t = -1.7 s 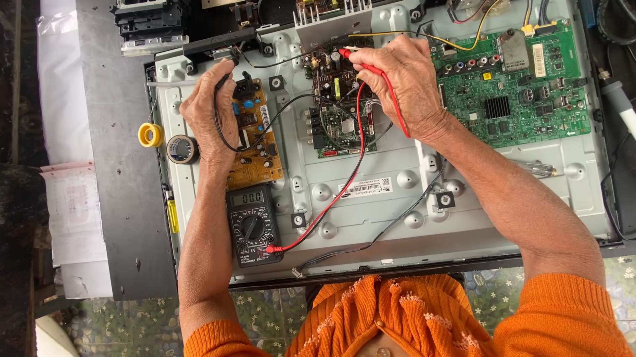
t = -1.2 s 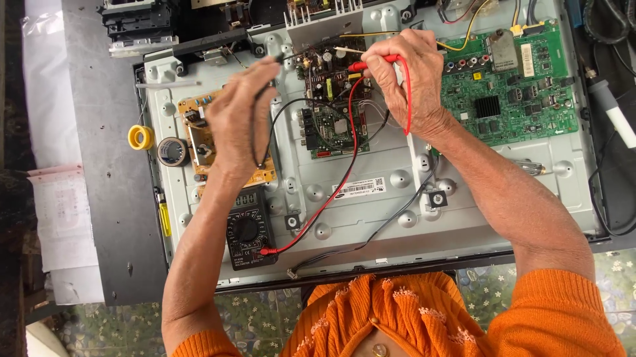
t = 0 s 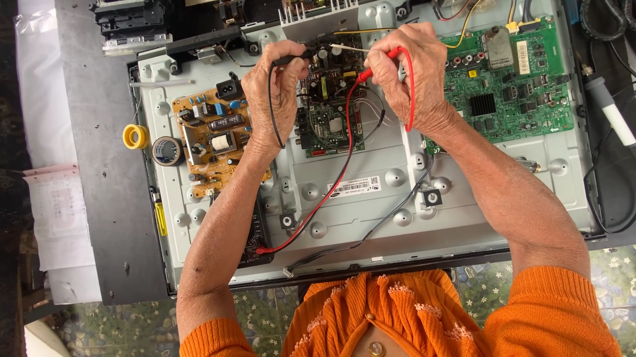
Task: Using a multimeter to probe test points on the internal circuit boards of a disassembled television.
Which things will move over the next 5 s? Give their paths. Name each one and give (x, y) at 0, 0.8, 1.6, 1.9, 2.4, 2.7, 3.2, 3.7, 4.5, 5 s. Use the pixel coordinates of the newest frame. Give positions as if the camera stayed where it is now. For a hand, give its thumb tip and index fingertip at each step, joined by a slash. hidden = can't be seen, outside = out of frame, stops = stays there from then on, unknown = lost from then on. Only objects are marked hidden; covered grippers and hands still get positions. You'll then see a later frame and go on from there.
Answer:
red multimeter probe: (376, 66) (369, 81) (368, 88) (370, 88) (372, 88) (372, 93) (372, 93) (371, 93) (374, 92) (379, 93)
left hand: (297, 59)/(302, 53) (298, 65)/(304, 57) (297, 72)/(294, 53) (294, 72)/(300, 58) (296, 72)/(301, 57) (297, 67)/(304, 56) stops
right hand: (376, 50)/(373, 65) (356, 73)/(365, 82) (357, 76)/(364, 87) (362, 77)/(366, 89) (364, 77)/(368, 89) (364, 86)/(368, 94) (365, 87)/(368, 94) (366, 87)/(366, 95) (370, 82)/(375, 92) (370, 84)/(375, 90)

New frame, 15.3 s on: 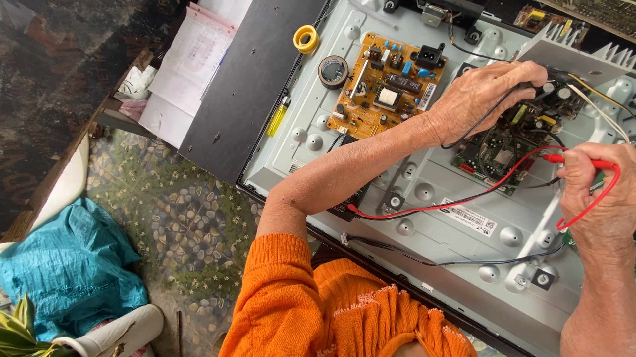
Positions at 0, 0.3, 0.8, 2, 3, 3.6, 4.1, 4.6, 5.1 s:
red multimeter probe: (575, 161) (577, 159) hidden (626, 160) (421, 127) (393, 128) (380, 142) (367, 151) (338, 180)
left hand: (531, 93)/(544, 81) (531, 93)/(542, 82) (534, 92)/(541, 84) (541, 92)/(563, 83) (532, 98)/(550, 84) stops

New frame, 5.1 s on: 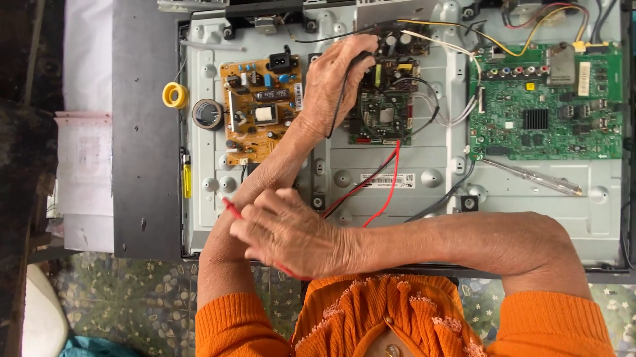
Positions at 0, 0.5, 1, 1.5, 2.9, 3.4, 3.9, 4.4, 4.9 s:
red multimeter probe: (241, 216) (430, 75) (467, 88) (445, 97) outside outside (573, 10) stops
black multimeter probe: (361, 57) (363, 58) (364, 54) (364, 58) (366, 58) (390, 58) (426, 62) (394, 63) (380, 57)
left hand: (368, 64)/(375, 44) (368, 58)/(376, 45) (372, 57)/(377, 40) (375, 57)/(376, 47) (377, 62)/(383, 43) (402, 59)/(406, 46) (444, 60)/(442, 49) (404, 63)/(409, 50) (389, 58)/(397, 46)
right hand: (246, 248)/(238, 224) (427, 90)/(429, 81) (479, 76)/(471, 79) (443, 93)/(446, 96) outside outside (581, 12)/(571, 8) (585, 8)/(572, 4) (574, 12)/(565, 10)

